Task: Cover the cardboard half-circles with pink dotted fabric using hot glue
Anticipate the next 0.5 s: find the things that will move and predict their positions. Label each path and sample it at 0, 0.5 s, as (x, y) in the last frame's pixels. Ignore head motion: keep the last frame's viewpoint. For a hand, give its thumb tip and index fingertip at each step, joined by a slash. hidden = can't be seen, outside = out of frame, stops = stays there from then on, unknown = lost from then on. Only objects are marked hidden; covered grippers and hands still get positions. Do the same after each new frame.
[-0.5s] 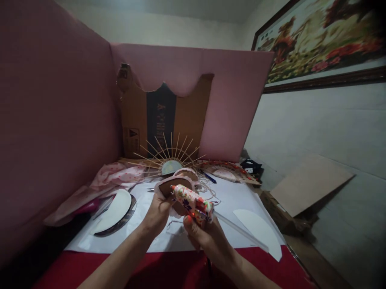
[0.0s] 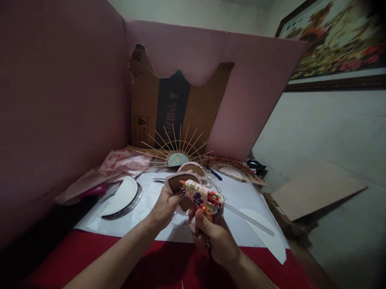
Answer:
right hand: (197, 209)/(191, 220) (208, 205)/(193, 214)

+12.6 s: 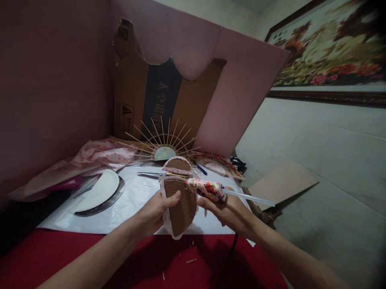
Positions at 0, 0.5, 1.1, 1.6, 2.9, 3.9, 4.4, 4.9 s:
floral hot glue gun: (209, 191) (209, 191) (214, 193) (216, 196) (215, 195) (218, 198) (220, 200) hidden
right hand: (196, 198)/(204, 210) (198, 198)/(204, 210) (202, 198)/(212, 215) (203, 201)/(216, 216) (203, 201)/(212, 216) (206, 204)/(217, 220) (208, 206)/(215, 217) unknown

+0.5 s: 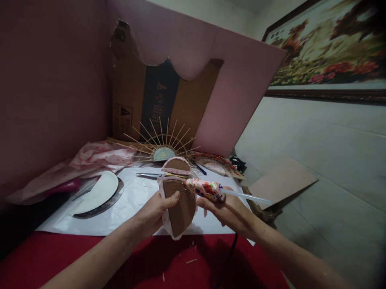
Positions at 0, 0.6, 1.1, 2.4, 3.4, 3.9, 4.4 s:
floral hot glue gun: (208, 191) (212, 193) (215, 195) (214, 195) (217, 198) (219, 200) hidden
left hand: (183, 192)/(188, 189) (183, 192)/(186, 188) (184, 190)/(186, 189) (183, 191)/(186, 190) (183, 191)/(186, 187) (182, 189)/(185, 187) (179, 188)/(182, 184)
right hand: (196, 198)/(203, 210) (201, 198)/(211, 215) (202, 201)/(215, 216) (201, 201)/(211, 216) (205, 204)/(216, 219) (207, 206)/(214, 217) unknown

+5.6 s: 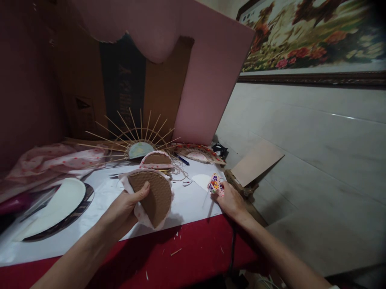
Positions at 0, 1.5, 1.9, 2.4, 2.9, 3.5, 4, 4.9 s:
fabric-covered cardboard half-circle: (151, 197) (157, 203) (157, 204) (157, 203) (155, 203) (156, 201) (158, 205) (159, 205)
floral hot glue gun: (216, 185) hidden (195, 179) stops
left hand: (155, 187)/(158, 178) (158, 194)/(164, 186) (160, 199)/(166, 190) (165, 201)/(171, 195) (159, 196)/(164, 189) (158, 194)/(163, 186) (162, 198)/(166, 191) (162, 197)/(165, 193)
right hand: (215, 192)/(219, 187) (168, 169)/(163, 178) (157, 178)/(152, 184) (156, 185)/(149, 184) (165, 180)/(163, 185) (167, 180)/(168, 186) (164, 180)/(163, 187) (161, 185)/(166, 195)

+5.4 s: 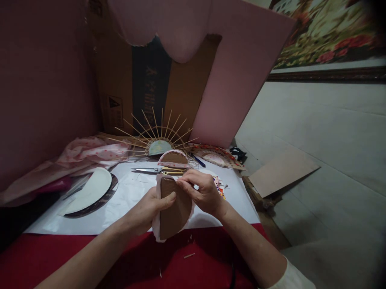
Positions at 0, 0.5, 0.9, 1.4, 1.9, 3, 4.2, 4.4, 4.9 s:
fabric-covered cardboard half-circle: (174, 207) (176, 211) (175, 211) (173, 215) (173, 216) (173, 203) stops
left hand: (180, 195)/(182, 193) (183, 201)/(185, 204) (182, 202)/(183, 206) (183, 201)/(185, 203) (185, 207)/(188, 207) (178, 190)/(180, 185) (176, 185)/(178, 182) stops
right hand: (180, 182)/(177, 189) (176, 180)/(191, 195) (175, 183)/(191, 198) (176, 179)/(183, 196) (173, 184)/(189, 198) (183, 181)/(187, 188) (183, 176)/(188, 187) (183, 177)/(187, 190) (183, 181)/(191, 194)

